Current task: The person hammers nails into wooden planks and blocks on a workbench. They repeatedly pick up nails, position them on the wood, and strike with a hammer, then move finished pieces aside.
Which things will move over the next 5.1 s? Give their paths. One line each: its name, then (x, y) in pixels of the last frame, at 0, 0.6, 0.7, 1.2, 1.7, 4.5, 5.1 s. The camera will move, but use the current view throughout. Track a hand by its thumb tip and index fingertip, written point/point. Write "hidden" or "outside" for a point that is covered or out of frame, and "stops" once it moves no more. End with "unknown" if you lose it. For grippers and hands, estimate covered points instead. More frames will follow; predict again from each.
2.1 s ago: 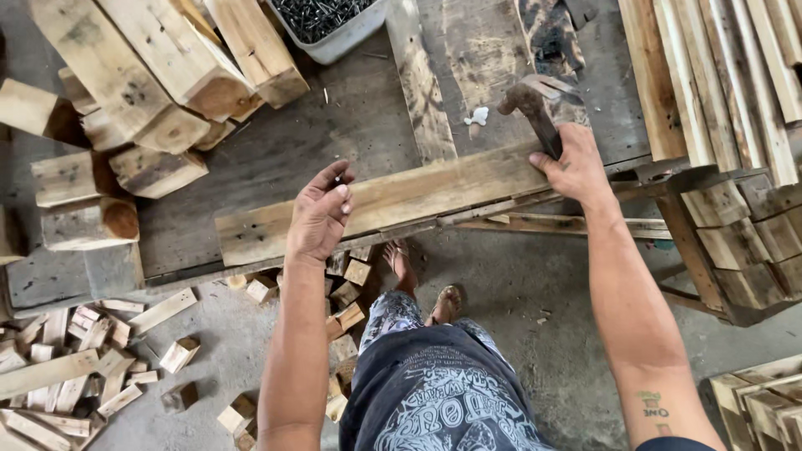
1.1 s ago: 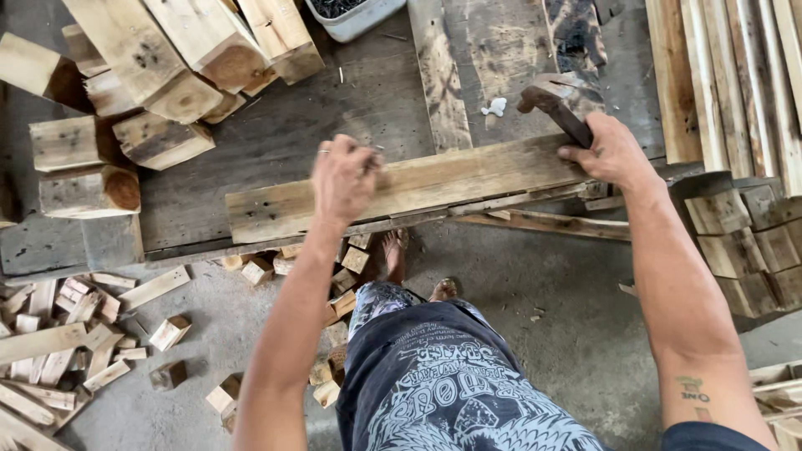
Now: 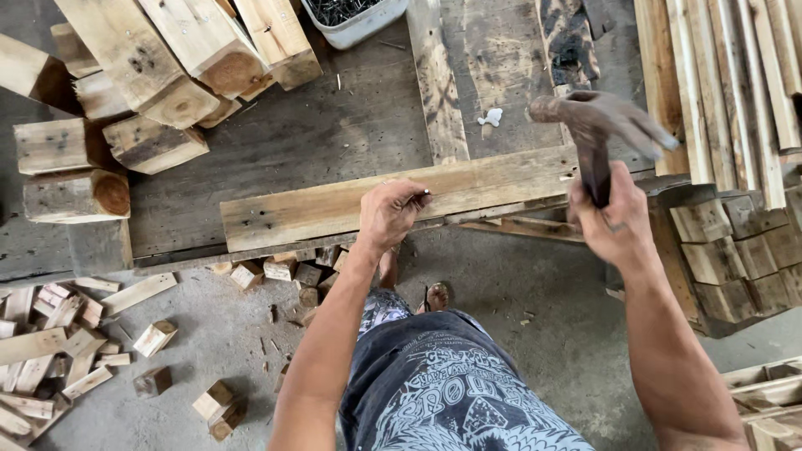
claw hammer with dark handle: (591, 148) (493, 213) (517, 214) (528, 225) (562, 268) (498, 231) (679, 226)
left hand: (428, 198)/(425, 192) (428, 202)/(430, 194) (427, 203)/(429, 196) (423, 213)/(423, 178) (392, 236)/(386, 180) (402, 237)/(403, 175) (398, 240)/(400, 170)
right hand: (569, 187)/(583, 183) (501, 249)/(511, 229) (517, 251)/(524, 233) (518, 257)/(527, 255) (550, 295)/(550, 289) (498, 255)/(514, 234) (603, 277)/(605, 256)

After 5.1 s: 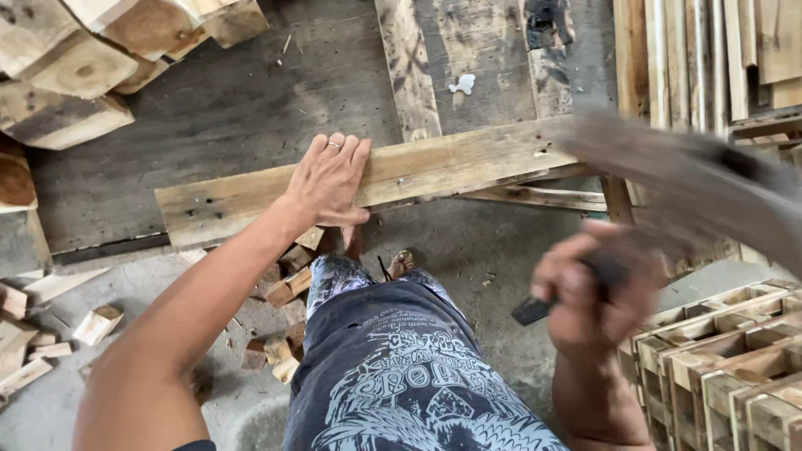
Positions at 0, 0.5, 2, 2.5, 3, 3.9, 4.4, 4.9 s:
claw hammer with dark handle: (658, 213) (483, 206) (448, 214) (467, 196) (459, 209) (481, 210) (476, 206) (483, 198)
small metal nail: hidden hidden hidden hidden hidden (328, 160) (375, 163) (377, 157)
left hand: (363, 215)/(363, 140) (367, 212)/(362, 139) (334, 207)/(343, 151) (345, 205)/(351, 149) (348, 203)/(358, 156) (333, 154)/(333, 133) (379, 166)/(376, 161) (378, 162)/(378, 156)
right hand: (580, 264)/(582, 243) (472, 237)/(484, 221) (457, 248)/(466, 235) (470, 244)/(479, 234) (468, 246)/(481, 226) (465, 239)/(477, 238) (460, 236)/(473, 235) (469, 235)/(480, 233)

